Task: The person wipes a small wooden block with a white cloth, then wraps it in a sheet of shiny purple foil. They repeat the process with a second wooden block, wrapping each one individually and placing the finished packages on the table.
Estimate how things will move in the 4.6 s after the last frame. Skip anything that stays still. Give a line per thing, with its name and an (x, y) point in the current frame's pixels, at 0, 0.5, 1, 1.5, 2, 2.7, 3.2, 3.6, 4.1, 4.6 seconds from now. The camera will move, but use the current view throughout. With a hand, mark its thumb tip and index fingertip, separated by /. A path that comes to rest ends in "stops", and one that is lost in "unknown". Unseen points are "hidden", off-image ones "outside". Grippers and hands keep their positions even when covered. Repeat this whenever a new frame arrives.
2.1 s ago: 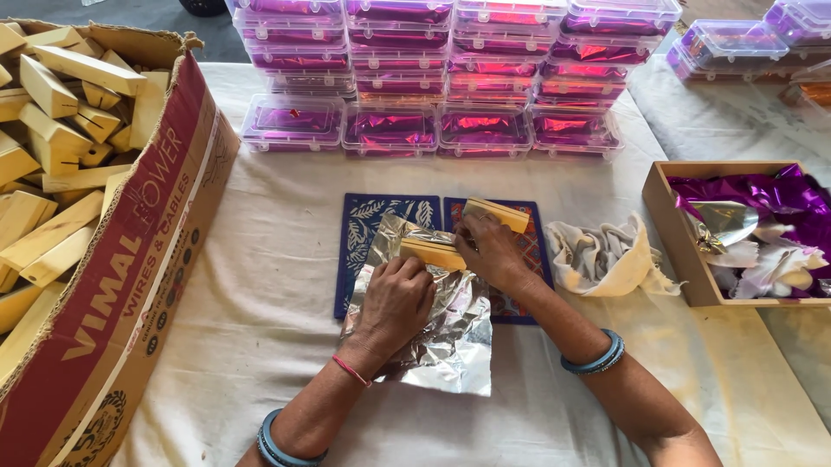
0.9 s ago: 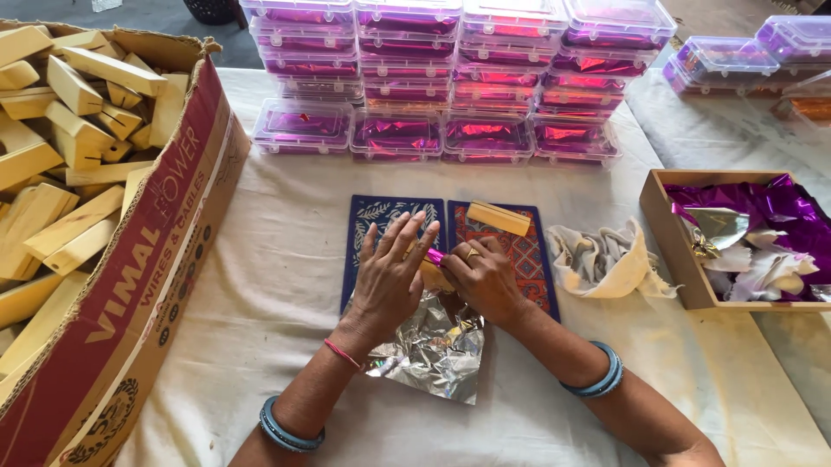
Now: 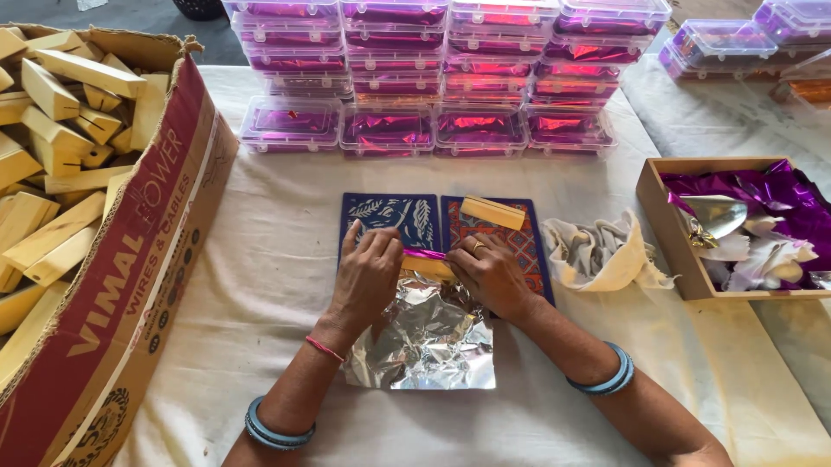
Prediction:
small slotted wooden block: (426, 267) (431, 266) (433, 271) (435, 281) (440, 277) (437, 277) (435, 276) (435, 277) (428, 277) (435, 277)
left hand: (399, 252)/(397, 247) (420, 270)/(423, 222) (404, 265)/(416, 250) (404, 279)/(411, 265) (413, 288)/(415, 268) (408, 281)/(414, 268) (413, 266)/(395, 283) (419, 279)/(419, 253) (392, 279)/(389, 255) (423, 275)/(420, 239)
right hand: (448, 267)/(452, 261) (448, 267)/(456, 265) (461, 285)/(462, 272) (461, 280)/(464, 250) (471, 280)/(469, 264) (473, 258)/(479, 253) (457, 279)/(460, 255) stops

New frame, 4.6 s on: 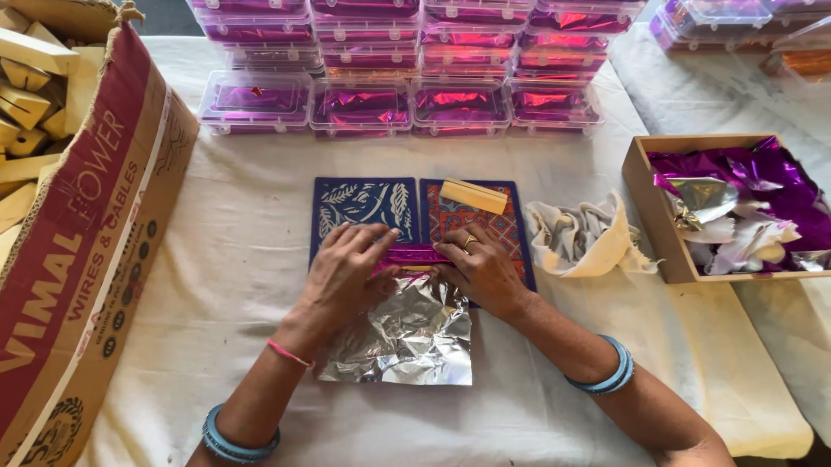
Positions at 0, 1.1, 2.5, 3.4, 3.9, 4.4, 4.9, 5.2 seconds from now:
purple and silver foil sheet: (403, 317) (400, 318) (402, 303) (383, 273) (382, 276) stops
left hand: (398, 268)/(395, 230) (388, 263)/(394, 241) (387, 268)/(386, 233) (434, 325)/(427, 291) (473, 366)/(471, 308) (476, 375)/(476, 314) stops

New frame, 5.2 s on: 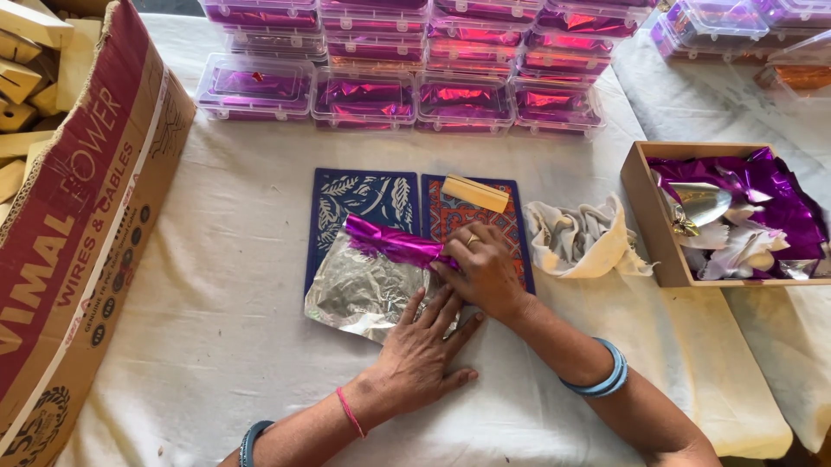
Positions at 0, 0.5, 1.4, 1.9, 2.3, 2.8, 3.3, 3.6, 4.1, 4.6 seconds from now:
purple and silver foil sheet: (382, 274) (393, 264) (392, 255) (393, 258) (394, 254) (393, 256) (390, 254) (396, 251) stops
left hand: (478, 373)/(479, 312) (474, 370)/(475, 310) (474, 375)/(480, 321) (474, 375)/(479, 322) (474, 373)/(478, 320) (473, 374)/(479, 320) (457, 321)/(455, 317) (438, 292)/(440, 270) (429, 294)/(430, 264) (427, 303)/(425, 272)

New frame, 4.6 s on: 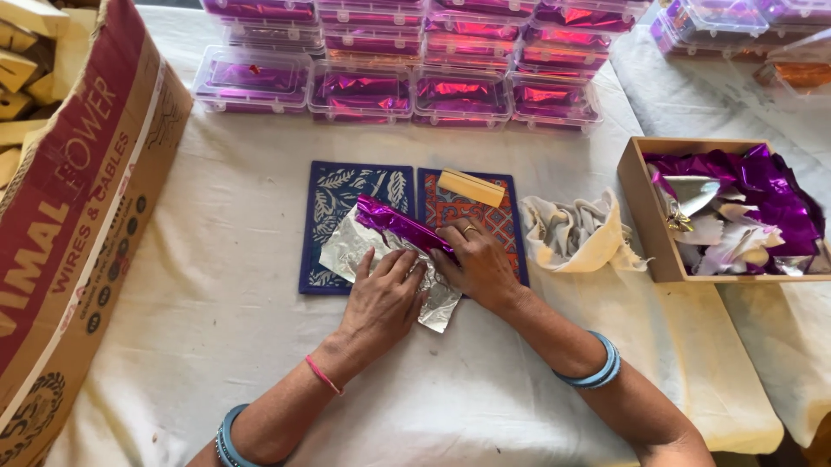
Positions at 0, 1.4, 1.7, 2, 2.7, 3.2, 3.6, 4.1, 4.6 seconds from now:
purple and silver foil sheet: (393, 246) (408, 256) (408, 258) (411, 256) stops
left hand: (422, 293)/(421, 263) (404, 263)/(408, 225) (406, 268)/(405, 237) (407, 271)/(406, 242) (404, 270)/(405, 237) (408, 271)/(406, 236) (409, 271)/(408, 243) (416, 281)/(408, 247) (416, 283)/(410, 246)
right hand: (434, 250)/(440, 233) (443, 266)/(439, 248) (439, 272)/(437, 254) (442, 268)/(438, 247) (441, 260)/(440, 231) stops

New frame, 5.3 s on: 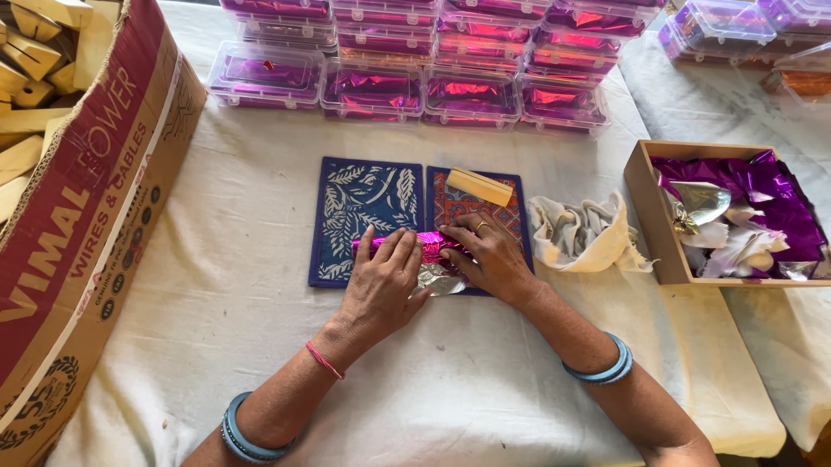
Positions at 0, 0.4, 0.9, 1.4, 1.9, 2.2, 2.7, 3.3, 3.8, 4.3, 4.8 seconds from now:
purple and silver foil sheet: (423, 250) (424, 249) (423, 248) (424, 248) (424, 248) (424, 247) (426, 252) (427, 262) (432, 263) (444, 268) (436, 270)
left hand: (428, 290)/(417, 244) (430, 289)/(417, 240) (430, 287)/(416, 238) (429, 283)/(417, 238) (427, 283)/(417, 240) (425, 279)/(417, 238) (426, 277)/(416, 250) (410, 267)/(409, 251) (419, 282)/(415, 265) (420, 282)/(418, 264) (421, 282)/(421, 259)
right hand: (445, 252)/(443, 228) (444, 251)/(444, 228) (443, 251)/(443, 227) (444, 252)/(444, 227) (443, 251)/(443, 227) (443, 252)/(444, 228) (444, 258)/(446, 231) (440, 268)/(444, 241) (447, 269)/(444, 241) (491, 265)/(488, 245) (455, 283)/(448, 250)

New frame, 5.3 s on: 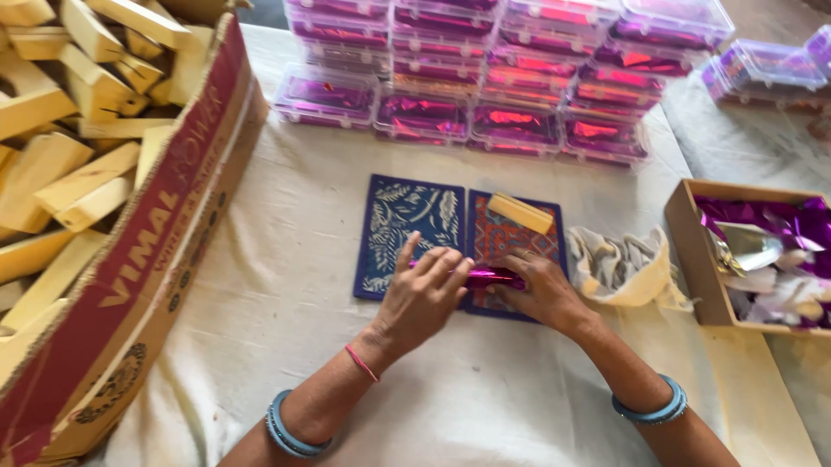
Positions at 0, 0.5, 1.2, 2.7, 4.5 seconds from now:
purple and silver foil sheet: (475, 275) (412, 193) (421, 162) (431, 164) (431, 164)
small slotted wooden block: (521, 213) (521, 213) hidden (485, 249) (478, 253)
left hand: (464, 288)/(468, 261) (459, 314)/(463, 295) stops
right hand: (492, 293)/(490, 265) (444, 208)/(447, 188) (465, 187)/(465, 156) (484, 266)/(488, 244) (477, 272)/(482, 246)

